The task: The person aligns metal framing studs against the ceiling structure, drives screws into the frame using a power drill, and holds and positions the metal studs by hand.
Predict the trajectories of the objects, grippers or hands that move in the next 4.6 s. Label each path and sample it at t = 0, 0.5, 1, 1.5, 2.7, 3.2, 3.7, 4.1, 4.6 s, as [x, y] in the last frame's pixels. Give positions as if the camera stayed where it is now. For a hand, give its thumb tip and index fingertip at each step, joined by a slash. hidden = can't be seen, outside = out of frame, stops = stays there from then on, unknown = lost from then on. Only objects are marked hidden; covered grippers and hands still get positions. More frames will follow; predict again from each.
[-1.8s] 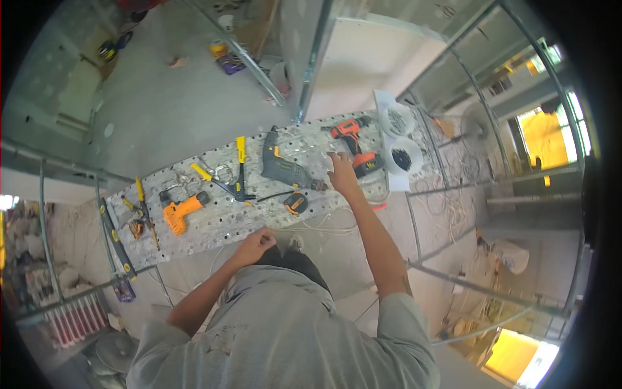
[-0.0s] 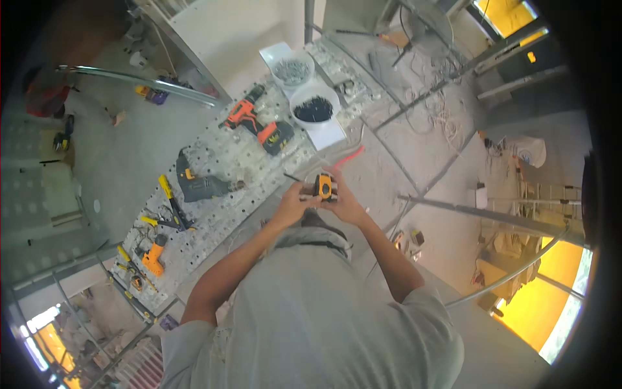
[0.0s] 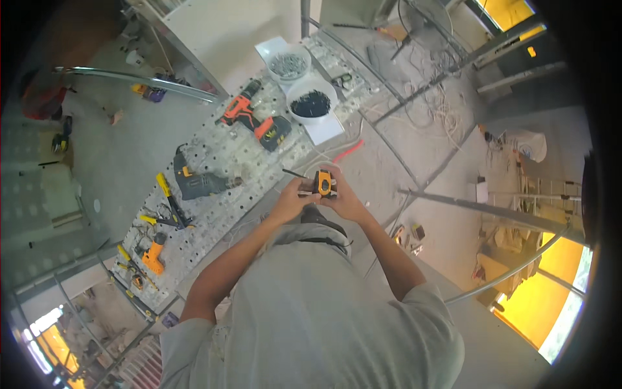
orange and black tape measure: [326, 184] [339, 210] [349, 224] [352, 233] hidden [350, 196] hidden hidden hidden
left hand: [318, 196]/[312, 185] [336, 221]/[329, 203] [348, 235]/[345, 208] [341, 234]/[340, 221] [338, 216]/[338, 211] [333, 186]/[321, 175] [343, 118]/[304, 112] [333, 119]/[296, 121] [309, 111]/[295, 106]
right hand: [318, 204]/[323, 172] [334, 223]/[338, 202] [344, 233]/[350, 217] [354, 242]/[350, 228] [341, 226]/[332, 200] [354, 212]/[346, 189] [396, 163]/[385, 160] [360, 105]/[357, 91] [335, 95]/[334, 83]

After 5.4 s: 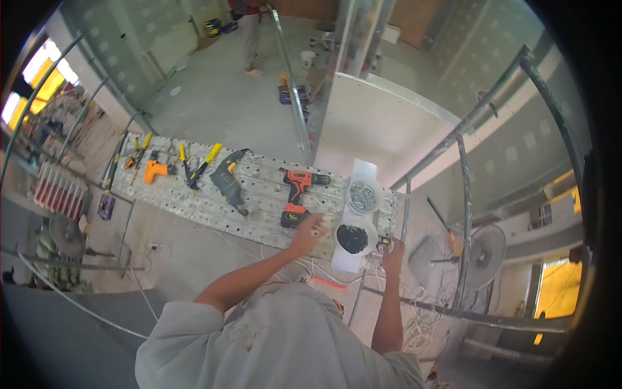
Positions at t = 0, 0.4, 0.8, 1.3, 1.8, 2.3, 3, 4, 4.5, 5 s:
grey corded drill: [226, 181] [226, 181] [226, 181] [225, 180] [231, 179] [207, 174] [166, 160] [112, 155] [121, 163] [117, 164]
small clear plastic cup: [387, 245] [371, 276] [363, 279] [317, 251] [264, 217] [283, 222] [374, 123] [177, 209] [175, 221] [186, 249]
left hand: [327, 230]/[322, 216] [300, 205]/[289, 197] [312, 207]/[299, 204] [235, 185]/[216, 188] [248, 185]/[230, 193] [217, 187]/[208, 181] [175, 164]/[172, 161] [118, 158]/[118, 159] [129, 169]/[120, 175] [142, 183]/[139, 180]
right hand: [383, 249]/[390, 240] [366, 278]/[378, 271] [360, 283]/[368, 276] [303, 285]/[310, 289] [271, 226]/[262, 209] [285, 236]/[281, 217] [391, 145]/[368, 100] [171, 221]/[178, 202] [167, 228]/[180, 213] [178, 253]/[192, 241]

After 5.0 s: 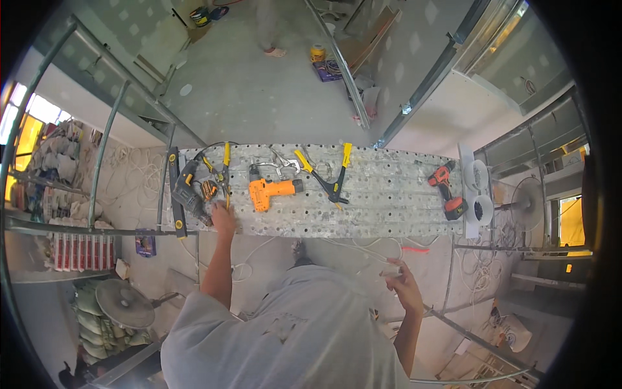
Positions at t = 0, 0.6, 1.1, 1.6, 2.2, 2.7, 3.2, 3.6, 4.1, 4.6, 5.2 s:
small clear plastic cup: [391, 271] [397, 270] [384, 242] [412, 290] [456, 332] [489, 303] [508, 273] [493, 246] [511, 218] hidden hidden
yellow pencil: [339, 205] [339, 205] [350, 210] [360, 214] [477, 214] stops
left hand: [230, 207]/[223, 205] [299, 205]/[299, 196] [316, 197]/[316, 191] [353, 217]/[352, 213] [473, 222]/[474, 216] [429, 188]/[442, 183] [430, 193]/[439, 194] [482, 259]/[489, 242] [511, 226]/[508, 214] unknown
right hand: [386, 280]/[389, 261] [389, 277]/[396, 261] [374, 253]/[387, 230] [402, 296]/[413, 281] [449, 337]/[461, 322] [482, 309]/[493, 292] [503, 279]/[509, 262] [500, 254]/[501, 235] [568, 248]/[579, 234] unknown

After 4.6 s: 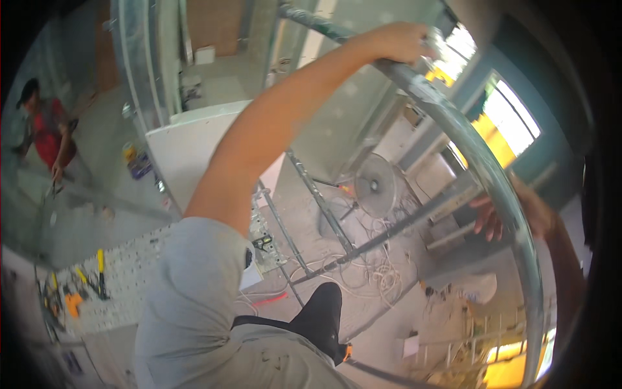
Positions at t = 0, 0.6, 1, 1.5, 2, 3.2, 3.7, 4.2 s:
small clear plastic cup: [433, 45] [407, 47] [400, 53] [425, 74] [408, 62] [20, 224] [29, 223] [30, 158]
left hand: [433, 58]/[422, 40] [414, 55]/[394, 47] [405, 61]/[387, 54] [429, 86]/[415, 70] [395, 67]/[388, 66] [25, 219]/[25, 225] [29, 222]/[30, 229] [32, 161]/[33, 170]
right hand: [508, 167]/[476, 199] [484, 207]/[456, 197] [475, 222]/[450, 200] [471, 259]/[472, 234] [454, 273]/[466, 256] unknown

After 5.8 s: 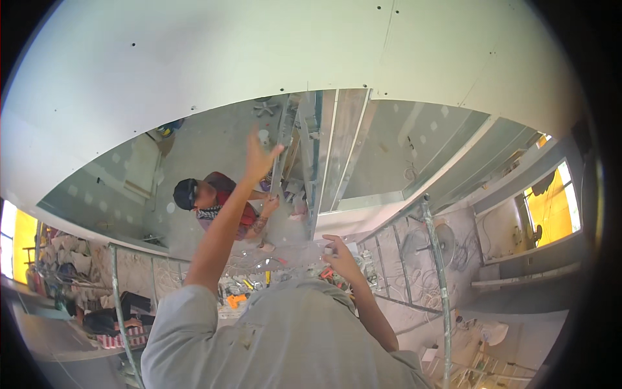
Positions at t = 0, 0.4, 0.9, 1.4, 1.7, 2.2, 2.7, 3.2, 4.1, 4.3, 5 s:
small clear plastic cup: [328, 250] [342, 263] [341, 264] [343, 264] [345, 266] [345, 266] [338, 241] [328, 215] [305, 158] stops
long metal framing stud: [281, 151] [281, 151] [288, 149] [297, 154] [296, 149] [304, 144] [298, 146] [299, 147] [303, 146] [301, 144] [295, 143]
left hand: [283, 156]/[259, 131] [306, 114]/[281, 95] [312, 110]/[284, 88] [318, 115]/[286, 84] [304, 124]/[290, 98] [305, 116]/[289, 102] [286, 115]/[278, 112] [293, 123]/[287, 131] [297, 121]/[292, 123] [292, 122]/[297, 120] [286, 136]/[289, 133]
right hand: [322, 258]/[324, 238] [336, 272]/[343, 254] [335, 273]/[342, 255] [337, 272]/[344, 255] [340, 273]/[348, 256] [340, 274]/[347, 257] [331, 247]/[339, 236] [294, 174]/[311, 158] [297, 166]/[310, 148] [299, 174]/[315, 155] [299, 163]/[308, 149]

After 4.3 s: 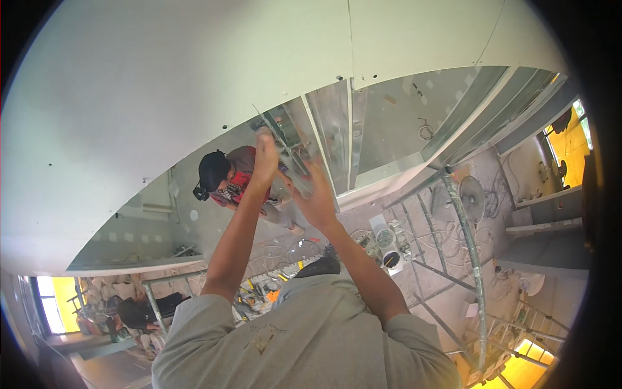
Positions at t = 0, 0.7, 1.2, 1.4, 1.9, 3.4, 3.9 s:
small clear plastic cup: [297, 171] [298, 174] [296, 177] [295, 179] [298, 184] [366, 255] [334, 204]
left hand: [269, 132]/[276, 124] [270, 145]/[272, 140] [275, 137]/[280, 128] [250, 133]/[275, 127] [246, 135]/[270, 125] [255, 128]/[269, 120] [252, 129]/[268, 119]
right hand: [294, 189]/[307, 163] [291, 176]/[297, 157] [295, 177]/[302, 158] [290, 177]/[298, 156] [292, 186]/[304, 166] [370, 242]/[362, 239] [321, 206]/[324, 194]

